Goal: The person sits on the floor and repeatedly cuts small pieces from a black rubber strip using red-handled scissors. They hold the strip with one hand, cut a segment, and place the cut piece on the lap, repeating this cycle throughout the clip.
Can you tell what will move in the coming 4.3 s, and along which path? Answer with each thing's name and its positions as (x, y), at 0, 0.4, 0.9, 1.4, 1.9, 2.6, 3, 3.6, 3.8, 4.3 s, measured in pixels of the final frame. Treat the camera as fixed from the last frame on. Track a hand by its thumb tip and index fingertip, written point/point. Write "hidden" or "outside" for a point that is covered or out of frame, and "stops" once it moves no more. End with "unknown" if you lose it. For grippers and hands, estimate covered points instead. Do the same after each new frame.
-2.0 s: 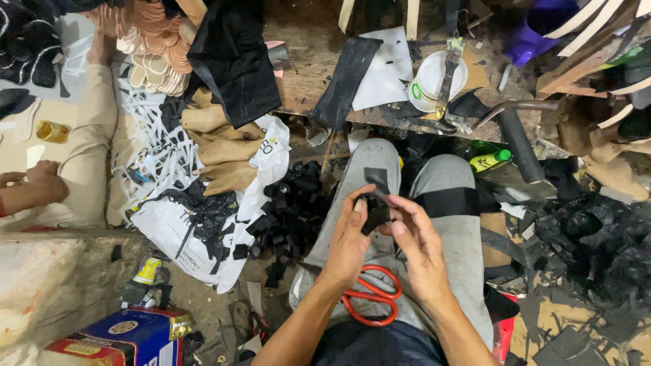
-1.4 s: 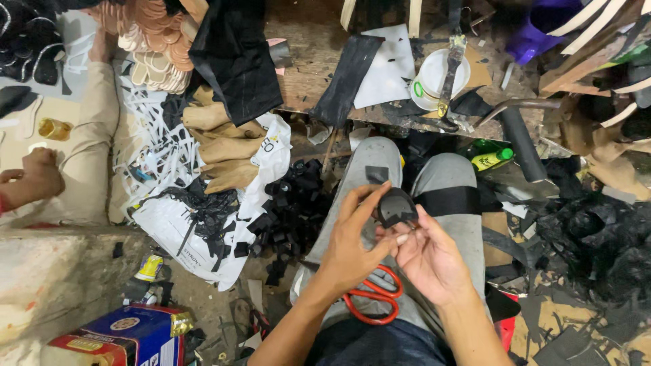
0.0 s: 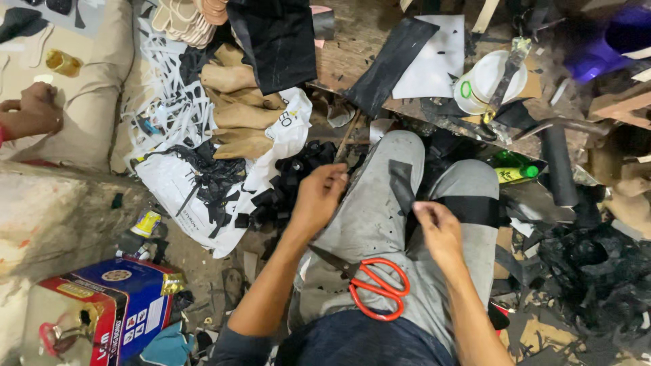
long black rubber strip: (458, 209) (444, 212) (459, 223) (537, 242) (511, 266) stops
dark gray heel block: (323, 24) (323, 24) (323, 24) (331, 12) (383, 69) (439, 204) (419, 194) (477, 211) (472, 216) (497, 224)
left hand: (344, 179)/(343, 168) (404, 198)/(394, 214) (401, 164)/(405, 157) outside (368, 54)/(374, 38) (430, 216)/(429, 193) (408, 194)/(409, 177) (416, 183)/(426, 176) (445, 195)/(448, 192) (418, 189)/(434, 179)
right hand: (418, 207)/(420, 202) (397, 229)/(405, 197) (453, 221)/(458, 220) (548, 245)/(557, 232) (450, 237)/(460, 203) (451, 230)/(469, 210) (487, 212)/(490, 200) (473, 239)/(540, 193) (464, 240)/(543, 203) (485, 247)/(566, 218)

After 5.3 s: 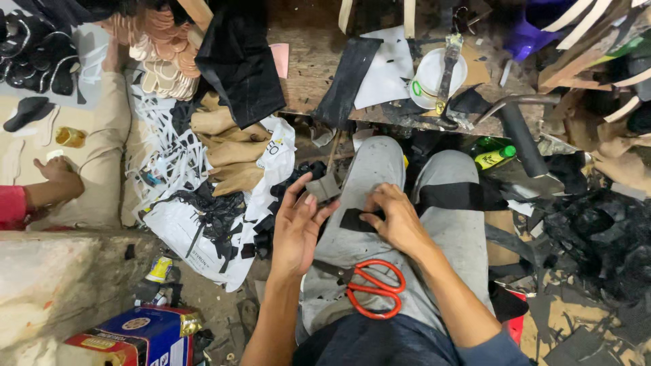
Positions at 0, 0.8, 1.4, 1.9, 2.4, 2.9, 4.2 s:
long black rubber strip: (427, 199) (552, 232) (424, 227) (416, 227) (413, 221) (392, 214) (427, 212)
dark gray heel block: (322, 188) (357, 193) (382, 200) (382, 200) (377, 202) (360, 197) (369, 201)
left hand: (310, 197)/(310, 172) (345, 207)/(348, 171) (373, 215)/(370, 172) (375, 221)/(370, 174) (371, 222)/(365, 173) (363, 200)/(356, 175) (383, 222)/(363, 180)
right hand: (365, 218)/(372, 210) (570, 211)/(559, 191) (422, 214)/(425, 209) (413, 210)/(415, 208) (405, 209)/(409, 207) (412, 219)/(423, 215) (422, 209)/(428, 199)

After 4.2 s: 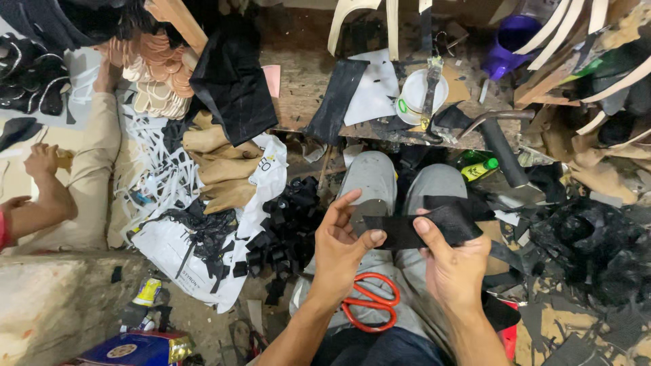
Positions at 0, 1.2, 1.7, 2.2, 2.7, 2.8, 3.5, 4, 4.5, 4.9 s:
long black rubber strip: (432, 226) (446, 221) (443, 215) (443, 221) (444, 213) (445, 216) (447, 219) (449, 214) (426, 199) (441, 213)
dark gray heel block: (368, 217) (393, 224) (390, 217) (388, 223) (391, 211) (387, 210) (396, 222) (384, 211) (387, 214) (384, 207)
left hand: (383, 237)/(362, 196) (397, 250)/(388, 201) (395, 234)/(370, 183) (398, 242)/(373, 186) (395, 232)/(377, 184) (399, 236)/(381, 186) (396, 238)/(376, 187) (386, 226)/(367, 188) (375, 213)/(384, 195) (395, 221)/(375, 184)
right hand: (419, 223)/(425, 213) (429, 216)/(438, 208) (417, 214)/(423, 209) (426, 220)/(432, 213) (413, 214)/(422, 206) (410, 219)/(419, 212) (420, 224)/(421, 213) (416, 211)/(434, 196) (395, 199)/(400, 196) (405, 215)/(411, 202)

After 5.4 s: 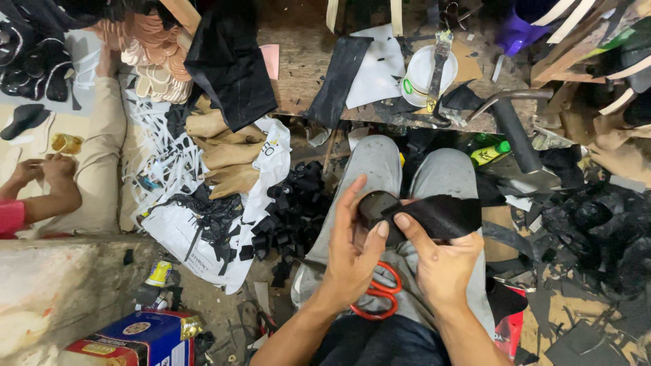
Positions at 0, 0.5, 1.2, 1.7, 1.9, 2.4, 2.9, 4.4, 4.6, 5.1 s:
red-handled scissors: (372, 289) (372, 289) (372, 289) (372, 289) (353, 270) (456, 288) (421, 269) (378, 283) (378, 283) (374, 279)
long black rubber strip: (439, 217) (437, 204) (410, 176) (410, 181) (424, 173) (410, 175) (416, 199) (400, 210) stops
dark gray heel block: (377, 209) (374, 200) (379, 198) (367, 194) (368, 187) (367, 204) (371, 226) (375, 225) (376, 231) (341, 201)
left hand: (384, 228)/(362, 178) (378, 211)/(370, 174) (360, 191)/(380, 177) (355, 205)/(365, 184) (360, 209)/(367, 183) (358, 227)/(370, 193) (360, 251)/(376, 214) (363, 229)/(368, 208) (367, 231)/(374, 214) (323, 204)/(332, 184)
right hand: (401, 218)/(408, 211) (399, 206)/(402, 203) (407, 180)/(395, 172) (387, 261)/(389, 258) (371, 291)/(366, 263) (452, 324)/(468, 282) (416, 303)/(438, 253) (371, 236)/(370, 200) (377, 227)/(369, 207) (391, 303)/(389, 277)

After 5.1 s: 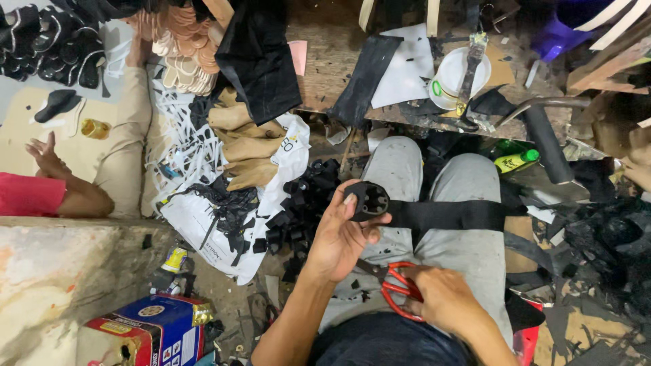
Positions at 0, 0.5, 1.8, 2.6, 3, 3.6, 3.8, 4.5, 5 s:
red-handled scissors: (392, 281) (424, 256) (406, 245) (410, 253) (428, 242) (393, 254) (413, 236) (448, 217) (468, 210)
dark gray heel block: (367, 200) (351, 191) (347, 195) (351, 210) (341, 195) (347, 191) (349, 191) (387, 215) (374, 199)
left hand: (350, 201)/(359, 183) (342, 204)/(336, 172) (326, 202)/(339, 180) (368, 231)/(338, 211) (336, 207)/(332, 178) (325, 193)/(350, 182) (327, 197)/(350, 185) (383, 236)/(378, 212) (384, 224)/(359, 190)
right hand: (409, 306)/(407, 280) (406, 270)/(423, 267) (394, 267)/(418, 236) (394, 276)/(416, 231) (412, 255)/(425, 259) (389, 263)/(396, 256) (399, 248)/(410, 254) (409, 234)/(431, 224) (417, 227)/(435, 221)

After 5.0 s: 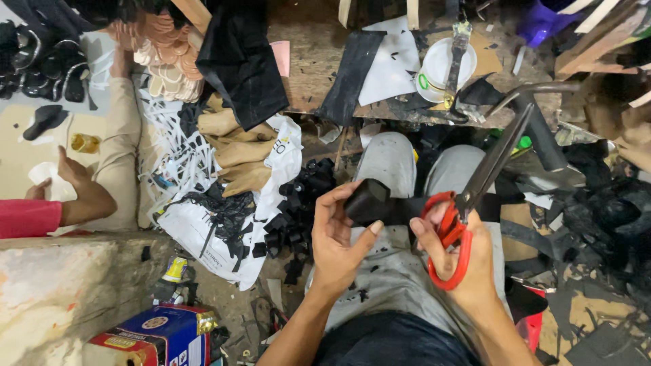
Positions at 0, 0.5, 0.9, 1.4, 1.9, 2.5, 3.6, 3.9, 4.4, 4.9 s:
red-handled scissors: (463, 208) (396, 245) (398, 251) (399, 234) (381, 267) (392, 293) stops
dark gray heel block: (367, 202) (341, 193) (340, 196) (341, 195) (334, 189) (393, 243) (400, 229) (399, 223) (405, 231) (407, 225)
left hand: (380, 227)/(352, 194) (362, 213)/(328, 191) (359, 216)/(325, 193) (329, 213)/(331, 178) (303, 206)/(322, 174) (377, 261)/(378, 221) (406, 252)/(385, 217) (403, 250)/(391, 209) (412, 254)/(408, 206) (415, 240)/(395, 205)
right hand: (413, 229)/(431, 221) (378, 270)/(398, 225) (388, 271)/(401, 247) (386, 263)/(413, 219) (387, 283)/(391, 251) (420, 228)/(385, 220) (421, 224)/(393, 196) (418, 221)/(398, 200) (422, 217)/(401, 205) (433, 212)/(406, 196)

